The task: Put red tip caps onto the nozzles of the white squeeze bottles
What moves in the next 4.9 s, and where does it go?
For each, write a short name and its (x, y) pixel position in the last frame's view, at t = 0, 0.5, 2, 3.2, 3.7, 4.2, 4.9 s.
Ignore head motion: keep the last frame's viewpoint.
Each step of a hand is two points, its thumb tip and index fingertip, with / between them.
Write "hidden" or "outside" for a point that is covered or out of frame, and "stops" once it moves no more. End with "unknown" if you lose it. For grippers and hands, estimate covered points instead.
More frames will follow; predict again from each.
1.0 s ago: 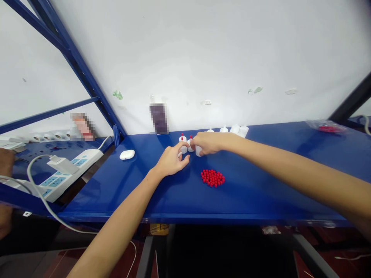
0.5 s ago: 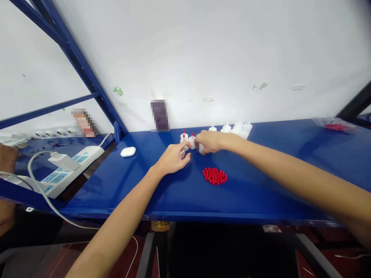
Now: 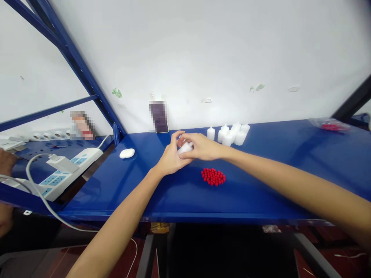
white squeeze bottle: (185, 148) (185, 150) (186, 154) (184, 153) (185, 154) (188, 148) (186, 157)
red tip cap: hidden hidden (193, 155) (195, 140) (195, 148) hidden hidden
left hand: (194, 159)/(185, 133) (192, 154)/(191, 147) (191, 158)/(192, 153) (188, 156)/(189, 151) (189, 158)/(191, 153) (188, 153)/(189, 146) (190, 162)/(197, 158)
right hand: (183, 156)/(180, 148) (199, 139)/(198, 136) (198, 150)/(200, 154) (194, 140)/(195, 144) (195, 150)/(192, 151) (197, 141)/(201, 150) (208, 160)/(212, 163)

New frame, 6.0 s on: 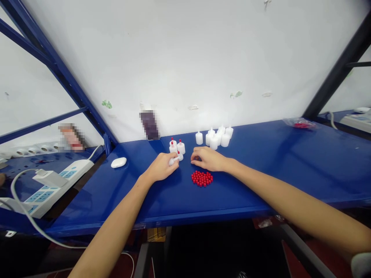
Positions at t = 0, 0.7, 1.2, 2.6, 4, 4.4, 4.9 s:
white squeeze bottle: (172, 161) hidden hidden (181, 169) (175, 159) stops
red tip cap: hidden hidden hidden (199, 147) (187, 154) (181, 158) (181, 161)
left hand: (178, 162)/(176, 166) (181, 164)/(180, 168) (181, 166)/(180, 168) (190, 170)/(196, 170) (186, 159)/(186, 151) (185, 162)/(187, 148) (183, 165)/(187, 151)
right hand: (192, 163)/(193, 163) (183, 160)/(182, 161) (184, 161)/(188, 167) (198, 151)/(200, 156) (187, 156)/(185, 157) (182, 160)/(182, 159) (181, 162)/(180, 162)

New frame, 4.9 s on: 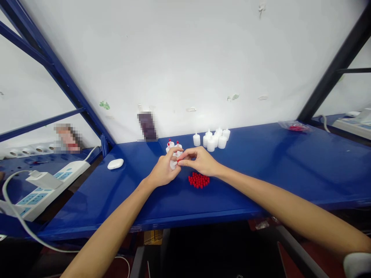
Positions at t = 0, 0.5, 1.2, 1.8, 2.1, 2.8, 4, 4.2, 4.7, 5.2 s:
white squeeze bottle: (173, 163) (171, 161) (153, 151) (161, 155) (163, 158) (171, 166) (189, 156) (183, 159) stops
white squeeze bottle: hidden hidden hidden hidden hidden hidden hidden (211, 143) (210, 148) (195, 152)
red tip cap: (178, 162) hidden hidden hidden hidden (174, 161) (182, 155) stops
left hand: (180, 166)/(184, 152) (176, 163)/(178, 148) (160, 148)/(159, 147) (166, 151)/(166, 160) (168, 157)/(167, 170) (173, 153)/(180, 153) (170, 152)/(171, 156) (162, 157)/(164, 159) (162, 150)/(165, 155) (167, 151)/(170, 156)
right hand: (177, 164)/(177, 163) (175, 159)/(176, 162) (173, 142)/(185, 148) (196, 168)/(192, 170) (194, 173)/(191, 177) (175, 161)/(175, 164) (186, 152)/(195, 157) (181, 150)/(188, 154) (211, 147)/(208, 145) (195, 156)/(191, 152)

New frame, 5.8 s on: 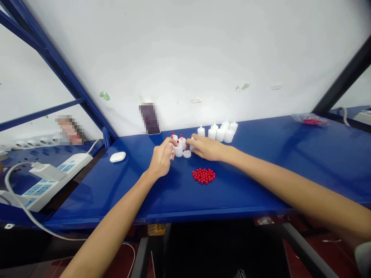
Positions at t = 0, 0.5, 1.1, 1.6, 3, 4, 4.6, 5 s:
white squeeze bottle: (199, 144) (198, 142) (198, 136) (183, 152) (181, 157) (180, 157) (185, 158) (184, 155)
white squeeze bottle: (172, 155) (173, 156) (174, 156) hidden hidden hidden (181, 162) hidden
red tip cap: hidden hidden hidden hidden (198, 170) (194, 156) (195, 151) (196, 152)
left hand: (172, 143)/(177, 148) (176, 148)/(178, 153) (177, 146)/(180, 147) (169, 137)/(182, 139) (188, 161)/(187, 157) (189, 160)/(187, 152) (192, 165)/(191, 158) (191, 159)/(190, 157)
right hand: (195, 149)/(188, 147) (196, 146)/(191, 140) (194, 140)/(190, 132) (179, 160)/(170, 144) (201, 172)/(198, 171) (195, 159)/(194, 158) (196, 153)/(196, 150) (196, 155)/(196, 153)

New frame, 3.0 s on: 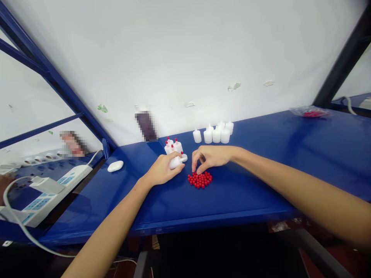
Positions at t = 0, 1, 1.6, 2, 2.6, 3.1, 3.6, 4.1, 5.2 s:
white squeeze bottle: (176, 161) (175, 161) (180, 162) (179, 159) (177, 162) (177, 162) (177, 160) (181, 142) hidden
red tip cap: (194, 174) (189, 160) (189, 154) (190, 155) (188, 157) hidden hidden hidden hidden
left hand: (184, 165)/(183, 161) (185, 164)/(182, 156) (188, 169)/(187, 162) (186, 163)/(186, 161) (186, 165)/(184, 163) (184, 165)/(183, 163) (186, 164)/(183, 162) (184, 169)/(183, 168) (185, 170)/(184, 168)
right hand: (197, 176)/(194, 175) (190, 162)/(190, 161) (190, 156)/(191, 153) (190, 158)/(191, 156) (188, 159)/(189, 157) (186, 157)/(191, 164) (184, 154)/(192, 161) (183, 138)/(191, 143) (189, 157)/(193, 155)

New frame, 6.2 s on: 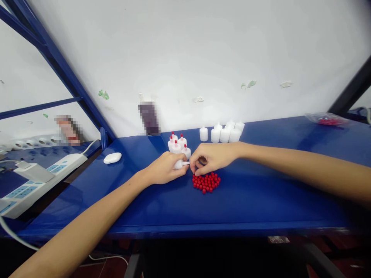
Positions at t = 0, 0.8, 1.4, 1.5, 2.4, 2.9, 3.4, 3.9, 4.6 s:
red tip cap: (194, 175) (194, 158) (190, 162) (189, 163) (191, 166) (192, 168) (191, 158) (191, 164) (184, 161)
right hand: (198, 176)/(197, 177) (201, 159)/(197, 163) (196, 164)/(192, 165) (194, 166)/(190, 165) (190, 165)/(192, 173) (200, 173)/(193, 173) (196, 162)/(192, 163) (194, 169)/(192, 167) (190, 163)/(183, 165)

